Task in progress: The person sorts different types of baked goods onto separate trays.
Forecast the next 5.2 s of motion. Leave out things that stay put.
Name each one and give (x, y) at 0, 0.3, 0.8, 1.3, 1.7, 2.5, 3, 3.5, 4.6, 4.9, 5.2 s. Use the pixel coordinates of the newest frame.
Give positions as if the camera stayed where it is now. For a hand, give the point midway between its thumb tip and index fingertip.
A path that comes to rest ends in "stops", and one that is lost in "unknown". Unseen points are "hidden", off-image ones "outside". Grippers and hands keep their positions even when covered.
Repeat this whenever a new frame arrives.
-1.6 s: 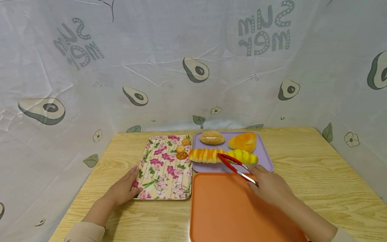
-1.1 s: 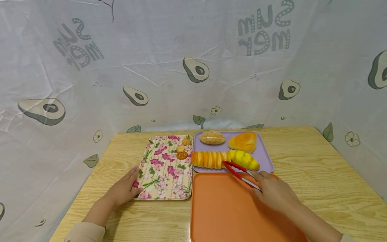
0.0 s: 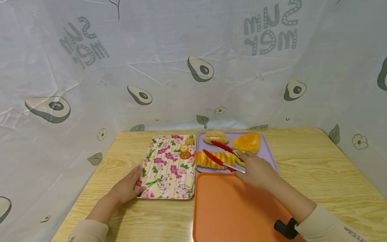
red-tipped metal tongs: (226, 157) (213, 154) (199, 155) (192, 159) (191, 161) (193, 162) (193, 161) (193, 161) (195, 158) (197, 155) (196, 155)
right hand: (238, 163) (223, 158) (209, 158) (201, 164) (198, 165) (199, 171) (200, 171) (200, 171) (203, 167) stops

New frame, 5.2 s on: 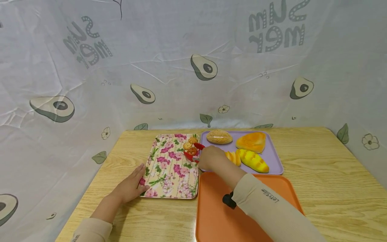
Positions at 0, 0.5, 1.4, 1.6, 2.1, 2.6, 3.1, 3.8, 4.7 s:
brown pretzel-shaped cookie: (192, 151) (193, 153) (192, 153) (191, 153) (188, 156) (192, 160) (193, 157) (192, 157) (187, 158)
right hand: (208, 166) (210, 166) (210, 166) (210, 165) (208, 164) (214, 164) stops

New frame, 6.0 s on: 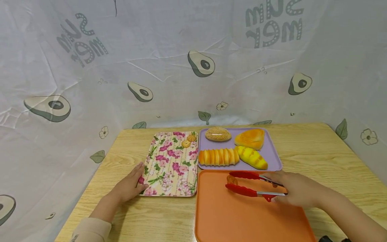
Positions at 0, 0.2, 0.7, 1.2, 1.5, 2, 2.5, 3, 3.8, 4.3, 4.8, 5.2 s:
red-tipped metal tongs: (257, 186) (261, 188) (262, 189) (241, 160) (222, 152) (199, 147) (194, 152) (194, 152) (191, 152) (189, 152) (192, 155) (200, 166)
round pale scalloped cookie: (186, 144) (186, 144) (186, 144) (186, 144) (186, 144) (186, 144) (186, 144) (186, 144) (181, 145) (176, 144) (175, 148) (179, 160)
right hand: (268, 186) (272, 190) (273, 191) (252, 164) (231, 155) (206, 151) (199, 160) (199, 161) (198, 158) (194, 153) (201, 159) (210, 170)

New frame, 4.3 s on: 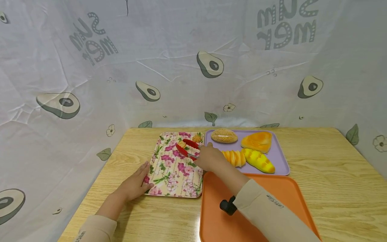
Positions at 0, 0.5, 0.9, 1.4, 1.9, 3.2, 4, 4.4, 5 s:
red-tipped metal tongs: (195, 153) (199, 156) (207, 167) (225, 181) (252, 195) (252, 189) (213, 147) (208, 143) (205, 143)
round pale scalloped cookie: (182, 145) (181, 149) (185, 161) (199, 174) (223, 189) (237, 206) stops
right hand: (201, 154) (207, 160) (217, 172) (237, 184) (265, 198) (264, 191) (221, 150) (214, 145) (213, 149)

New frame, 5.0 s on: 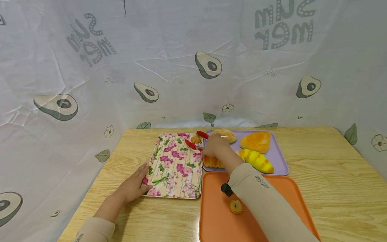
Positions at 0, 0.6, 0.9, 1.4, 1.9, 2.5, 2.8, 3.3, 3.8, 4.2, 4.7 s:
red-tipped metal tongs: (203, 143) (202, 145) (201, 145) (201, 145) (207, 151) (226, 172) (237, 185) (240, 193) (240, 192) (248, 171) (292, 155)
golden flower-shaped cookie: (196, 139) (193, 141) (192, 141) (191, 142) (190, 147) (205, 167) (213, 179) (217, 189) stops
right hand: (211, 149) (210, 148) (209, 148) (209, 148) (215, 153) (238, 176) (248, 188) (251, 195) (252, 194) (260, 176) (301, 162)

